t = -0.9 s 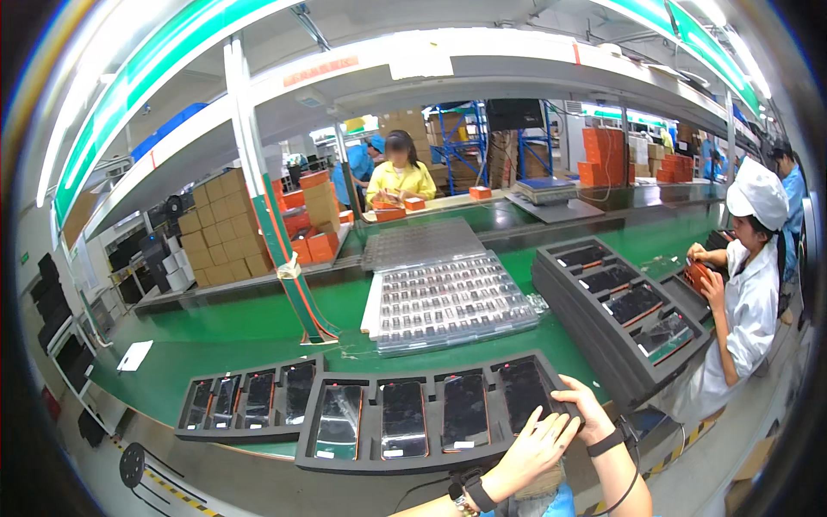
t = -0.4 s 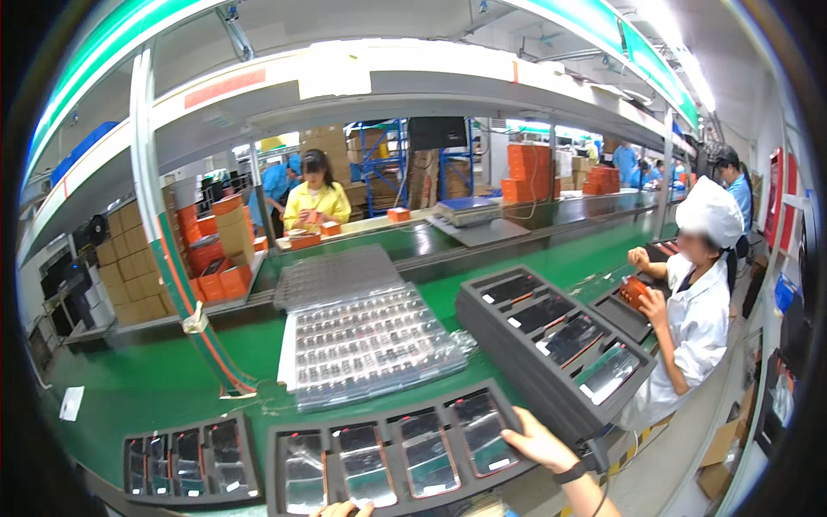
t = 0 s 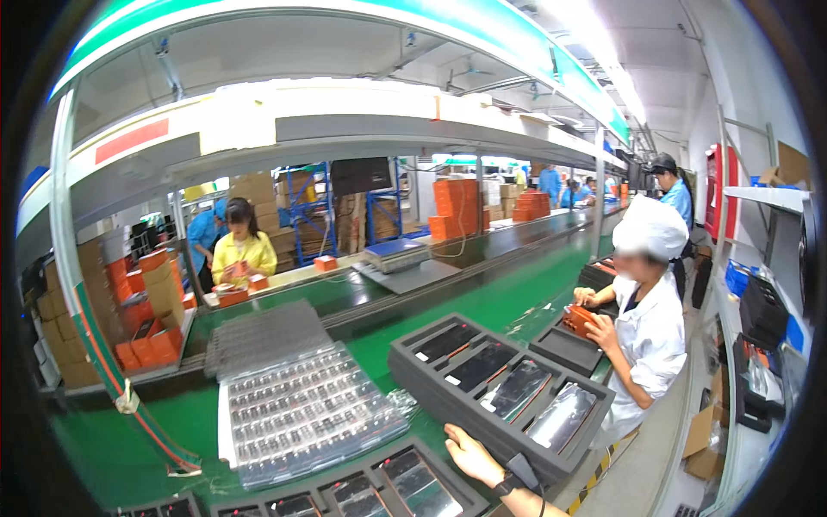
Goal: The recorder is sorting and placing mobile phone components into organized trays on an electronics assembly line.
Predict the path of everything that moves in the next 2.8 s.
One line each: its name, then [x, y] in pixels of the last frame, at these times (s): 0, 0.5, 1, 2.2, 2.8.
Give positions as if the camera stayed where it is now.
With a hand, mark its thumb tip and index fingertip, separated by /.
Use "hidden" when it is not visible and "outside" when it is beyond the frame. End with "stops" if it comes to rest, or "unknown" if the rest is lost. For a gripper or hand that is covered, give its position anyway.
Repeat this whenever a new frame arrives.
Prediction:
left hand: outside outside outside outside/[275, 503] outside
right hand: [445, 443]/[449, 426] [467, 429]/[463, 417] [466, 484]/[469, 452] [465, 488]/[458, 476] [463, 486]/[457, 479]

